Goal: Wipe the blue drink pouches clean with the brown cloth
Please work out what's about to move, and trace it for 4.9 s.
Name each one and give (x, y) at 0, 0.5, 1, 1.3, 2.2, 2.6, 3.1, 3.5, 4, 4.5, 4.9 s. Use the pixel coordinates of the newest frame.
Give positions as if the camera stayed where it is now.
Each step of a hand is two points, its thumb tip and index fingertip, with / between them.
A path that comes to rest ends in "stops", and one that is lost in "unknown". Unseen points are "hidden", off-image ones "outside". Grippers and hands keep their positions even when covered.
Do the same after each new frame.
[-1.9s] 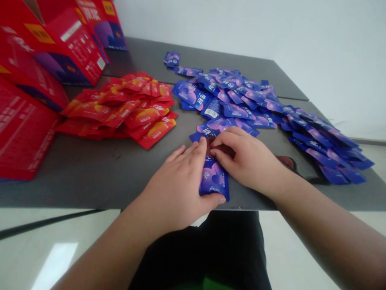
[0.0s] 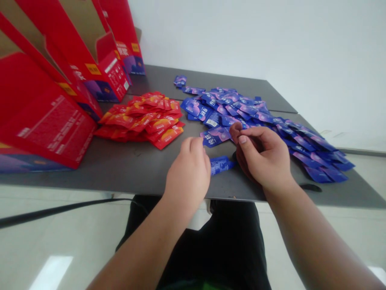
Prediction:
blue drink pouch: (216, 165) (209, 167) (211, 171) (210, 169) (208, 174) (210, 175) (208, 174) (208, 168) (211, 173) (208, 170) (211, 174)
brown cloth: hidden hidden hidden (230, 178) (225, 171) (223, 165) (222, 170) (221, 179) (228, 152) (221, 184) (225, 156)
left hand: (202, 152)/(203, 141) (202, 163)/(197, 156) (220, 186)/(203, 152) (215, 199)/(211, 148) (213, 187)/(207, 150) (215, 189)/(208, 150) (216, 191)/(208, 149) (216, 191)/(209, 150) (217, 204)/(208, 151) stops

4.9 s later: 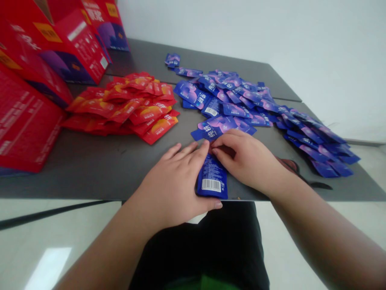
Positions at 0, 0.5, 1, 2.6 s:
brown cloth: (228, 151) (232, 184) (284, 172) (281, 172)
left hand: (218, 204)/(210, 145) (217, 203)/(211, 146) (209, 196)/(213, 145) (294, 259)/(304, 228)
right hand: (217, 150)/(214, 152) (216, 188)/(213, 191) (218, 160)/(217, 161) (215, 158)/(212, 157)

